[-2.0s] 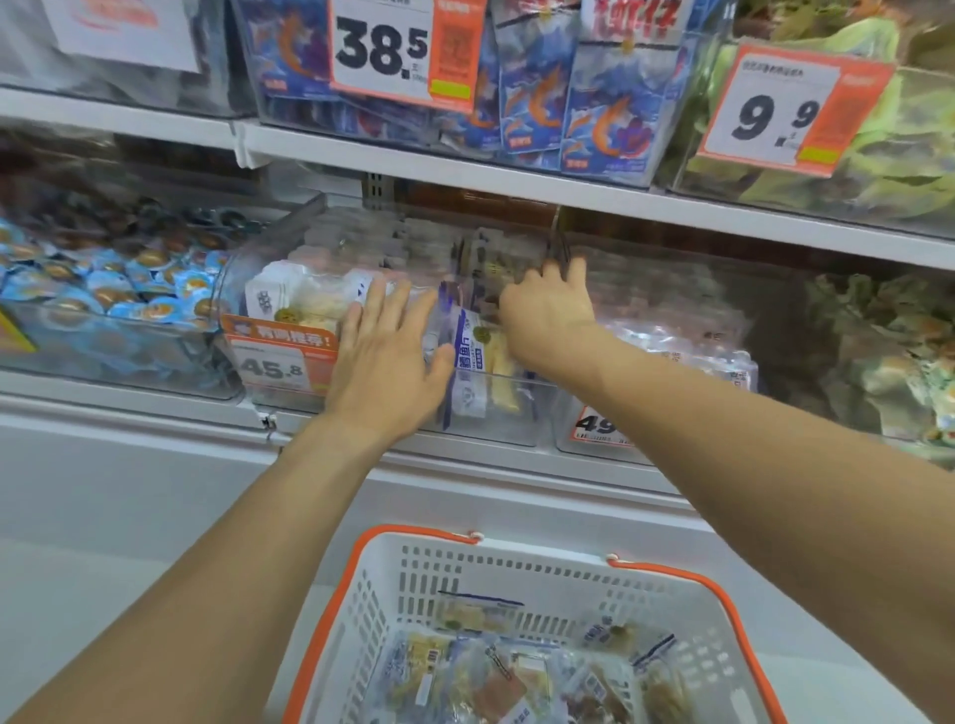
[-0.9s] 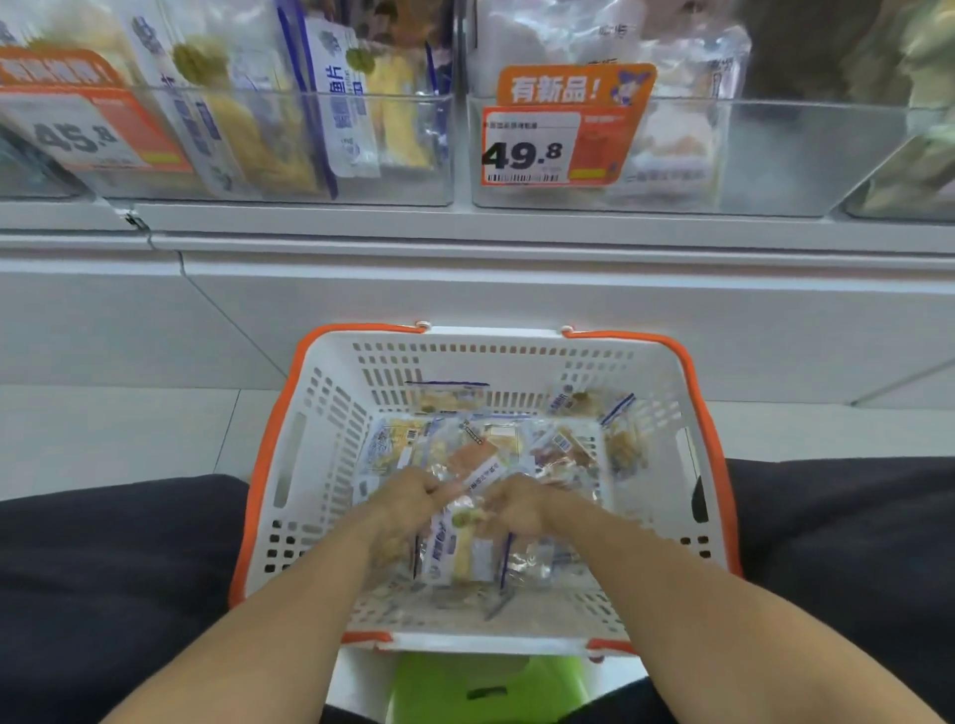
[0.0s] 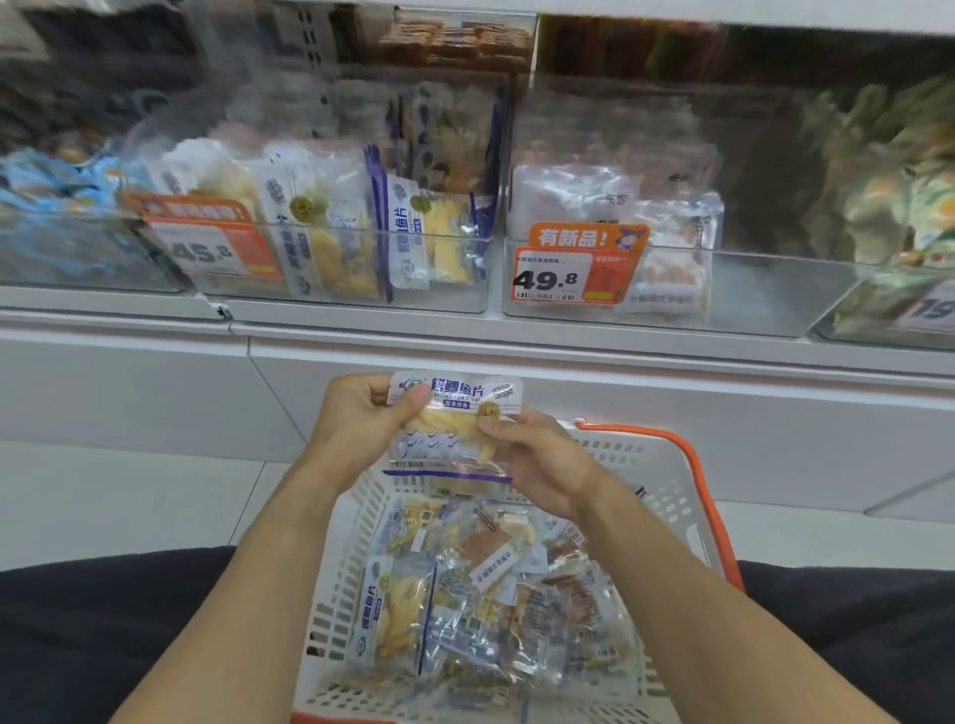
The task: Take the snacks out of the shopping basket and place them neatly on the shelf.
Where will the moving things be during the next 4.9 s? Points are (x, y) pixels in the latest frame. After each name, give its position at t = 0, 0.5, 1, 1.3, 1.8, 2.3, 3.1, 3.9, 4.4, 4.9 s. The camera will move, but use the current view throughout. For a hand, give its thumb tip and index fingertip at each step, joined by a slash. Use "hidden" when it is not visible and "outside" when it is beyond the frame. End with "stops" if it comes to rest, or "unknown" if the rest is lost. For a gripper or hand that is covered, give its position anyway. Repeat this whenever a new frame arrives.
yellow fish fillet packet with blue trim: (452, 427) (379, 146) (390, 209) (392, 188) (417, 183) (414, 195) (419, 158) (433, 160) (421, 180) (434, 161)
left hand: (432, 387)/(431, 394) (365, 176)/(340, 145) (372, 201)/(355, 139) (389, 202)/(371, 132) (397, 186)/(365, 157) (410, 173)/(371, 143) (396, 158)/(348, 118) (396, 159)/(369, 120) (404, 136)/(381, 147) (398, 118)/(392, 114)
right hand: (475, 426)/(464, 427) (465, 199)/(464, 176) (426, 215)/(431, 183) (425, 240)/(449, 206) (433, 216)/(447, 174) (417, 232)/(452, 178) (440, 183)/(442, 73) (450, 172)/(448, 108) (421, 213)/(406, 103) (442, 180)/(443, 87)

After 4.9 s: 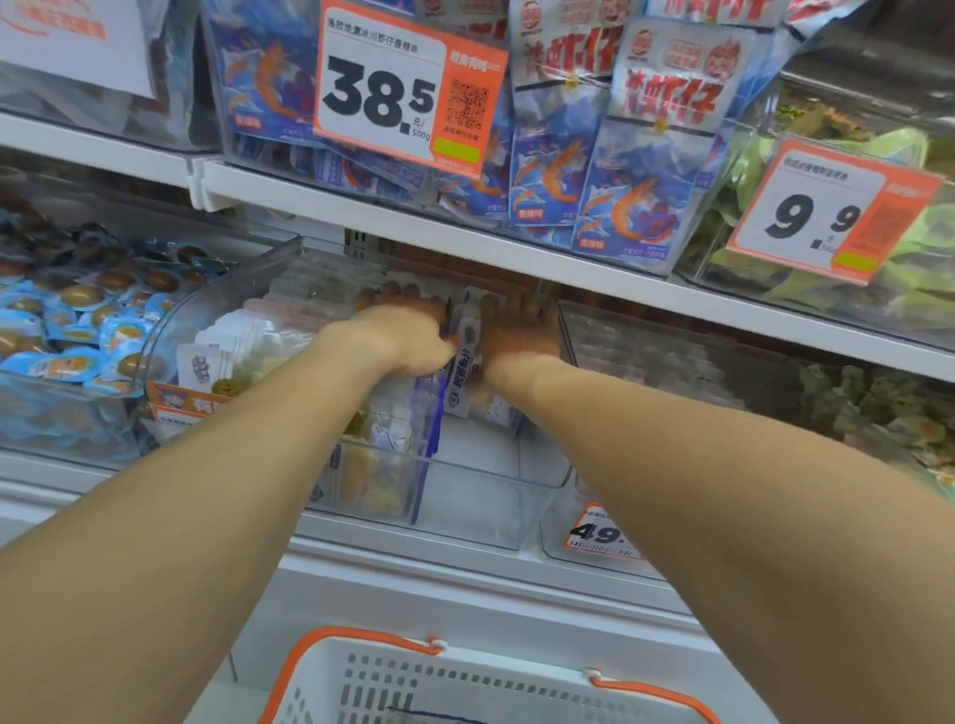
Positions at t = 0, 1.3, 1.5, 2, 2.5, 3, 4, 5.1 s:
yellow fish fillet packet with blue trim: (480, 370) (486, 395) (486, 395) (486, 395) (486, 395) hidden hidden hidden
yellow fish fillet packet with blue trim: hidden outside outside outside (532, 573) (491, 412) stops
left hand: (459, 333)/(447, 321) outside outside outside (491, 577)/(487, 552) (415, 431)/(398, 365) outside outside
right hand: (476, 379)/(492, 300) outside outside outside (563, 604)/(566, 581) (524, 387)/(513, 388) outside outside

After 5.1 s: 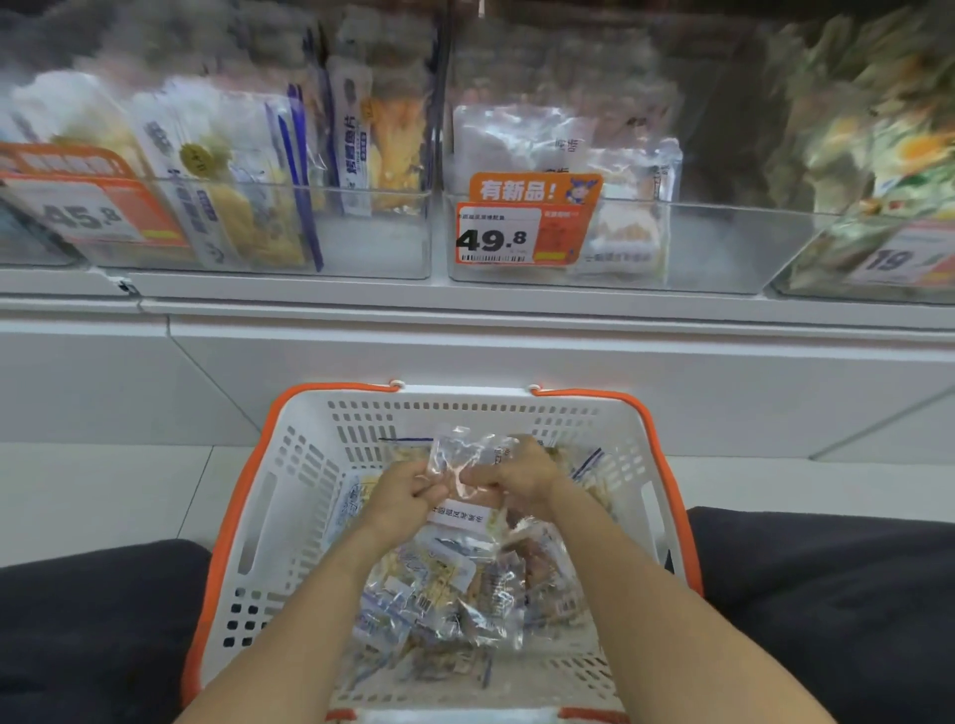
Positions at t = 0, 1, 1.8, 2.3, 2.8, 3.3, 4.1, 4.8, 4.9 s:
clear orange snack packet with white label: (467, 485) (635, 213) (638, 203) (638, 203) (638, 203) (638, 203) (638, 203) hidden hidden
clear brown snack packet with white label: hidden hidden (538, 554) (523, 553) (507, 558) (497, 457) (579, 327) (673, 200) (662, 200)
left hand: (443, 492)/(440, 490) (560, 250)/(569, 150) (516, 542)/(512, 524) (502, 582)/(498, 563) (503, 578)/(505, 588) (474, 453)/(476, 448) (504, 327)/(514, 344) (594, 206)/(587, 136) (599, 205)/(586, 154)
right hand: (462, 490)/(488, 461) (645, 205)/(663, 197) (570, 533)/(579, 505) (553, 543)/(543, 529) (529, 551)/(530, 554) (545, 471)/(521, 458) (588, 357)/(586, 317) (671, 196)/(680, 138) (651, 201)/(667, 132)

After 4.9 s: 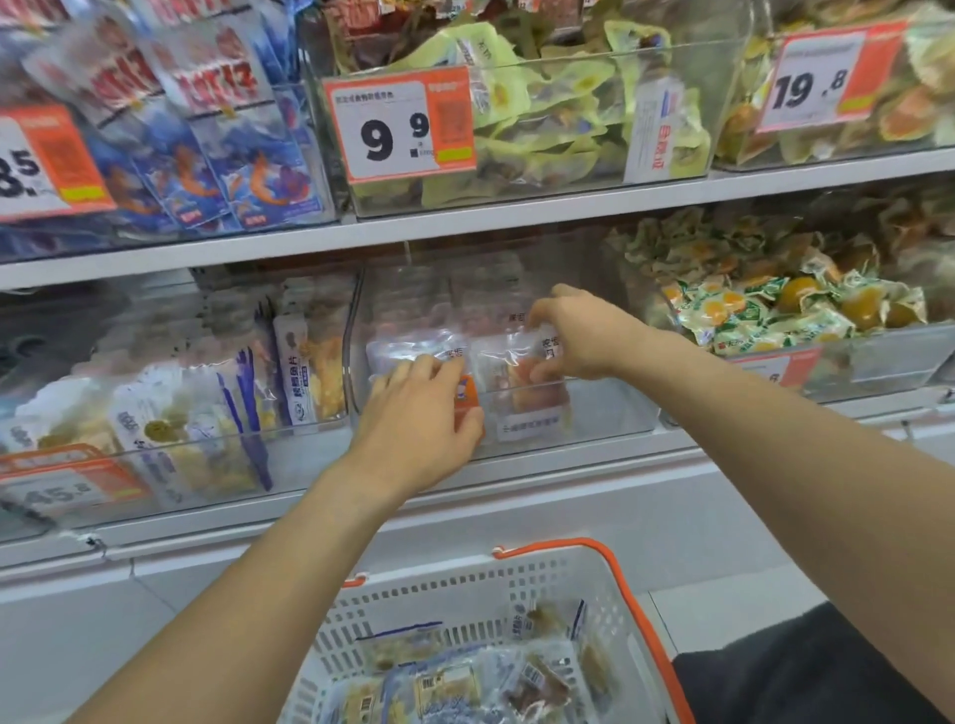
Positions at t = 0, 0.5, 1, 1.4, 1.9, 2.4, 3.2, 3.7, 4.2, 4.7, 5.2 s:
yellow fish fillet packet with blue trim: hidden hidden hidden outside outside (427, 567) (290, 368) (314, 379) stops
clear orange snack packet with white label: hidden hidden hidden hidden hidden hidden hidden hidden outside outside (446, 720)
left hand: (478, 404)/(464, 364) (447, 390)/(445, 361) outside outside outside (373, 564)/(395, 566) (226, 417)/(210, 380) (214, 413)/(193, 366) outside outside (413, 703)/outside
right hand: (530, 382)/(530, 329) (537, 291)/(562, 284) outside/(523, 700) outside/(562, 705) (477, 710)/(491, 711) (458, 559)/(461, 545) (282, 343)/(272, 318) (312, 345)/(304, 322) (416, 657)/(402, 643) outside/(510, 708) outside/(458, 716)

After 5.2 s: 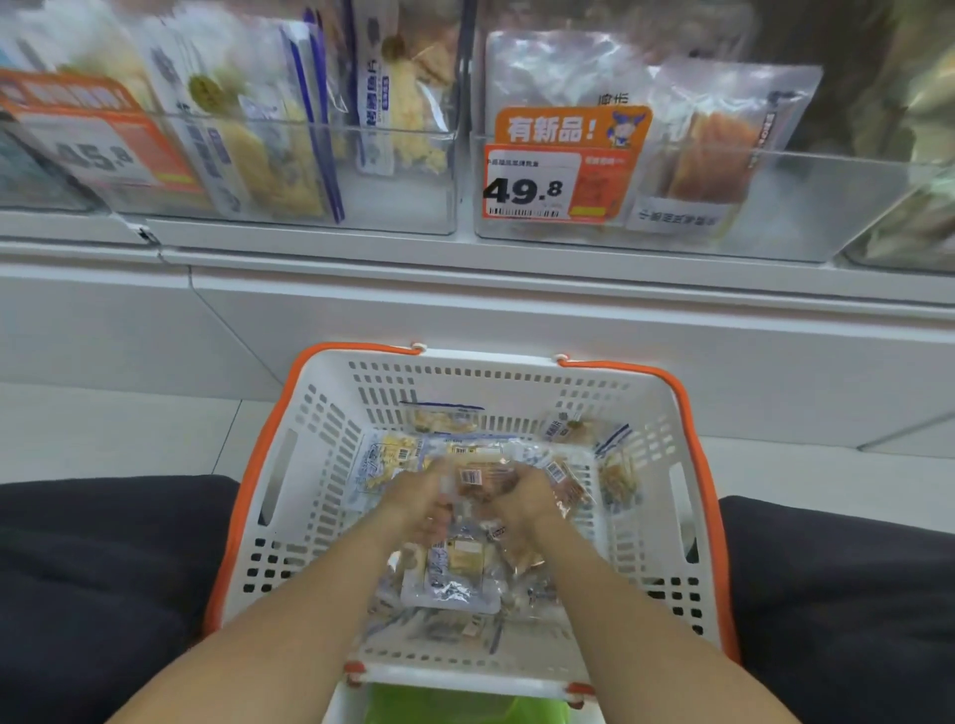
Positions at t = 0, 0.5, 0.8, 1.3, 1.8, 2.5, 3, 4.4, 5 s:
clear orange snack packet with white label: (480, 481) (482, 364) (514, 344) outside (886, 24) outside hidden hidden hidden
clear orange snack packet with white label: (525, 552) (525, 552) (525, 552) hidden hidden hidden hidden (541, 451) (637, 379)
left hand: (451, 461)/(451, 510) (437, 372)/(428, 364) (456, 337)/(448, 327) (606, 162)/(617, 70) (723, 76)/(716, 4) (719, 86)/(685, 47) (707, 88)/(683, 44) (535, 440)/(516, 449) (587, 365)/(559, 332)
right hand: (479, 505)/(487, 480) (525, 365)/(522, 310) (536, 321)/(516, 318) outside (902, 17)/outside (766, 5)/outside (853, 18)/outside (547, 468)/(532, 456) (631, 366)/(632, 347)

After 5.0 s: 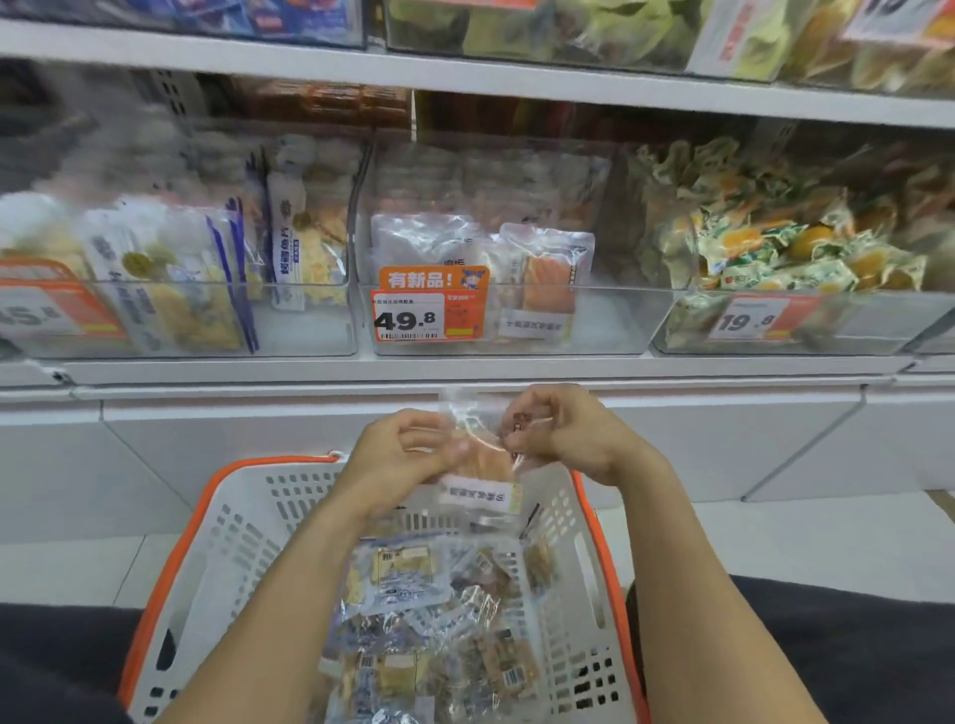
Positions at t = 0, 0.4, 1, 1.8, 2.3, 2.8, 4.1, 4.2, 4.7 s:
clear orange snack packet with white label: (482, 455) (618, 248) (601, 206) hidden hidden hidden hidden hidden hidden
clear brown snack packet with white label: (503, 666) (503, 666) (503, 666) (503, 666) (503, 666) (462, 663) (535, 393) (536, 403) (525, 402)
left hand: (471, 450)/(452, 426) (528, 309)/(520, 260) (521, 275)/(495, 255) (477, 346)/(486, 343) (444, 670)/(431, 630) (446, 657)/(433, 635) (509, 400)/(512, 379) (513, 395)/(507, 377) (514, 424)/(516, 428)
right hand: (511, 448)/(509, 431) (629, 273)/(645, 243) (607, 210)/(610, 187) (583, 288)/(573, 287) (496, 663)/(506, 593) (471, 675)/(487, 662) (544, 411)/(548, 366) (538, 412)/(543, 349) (544, 383)/(547, 364)

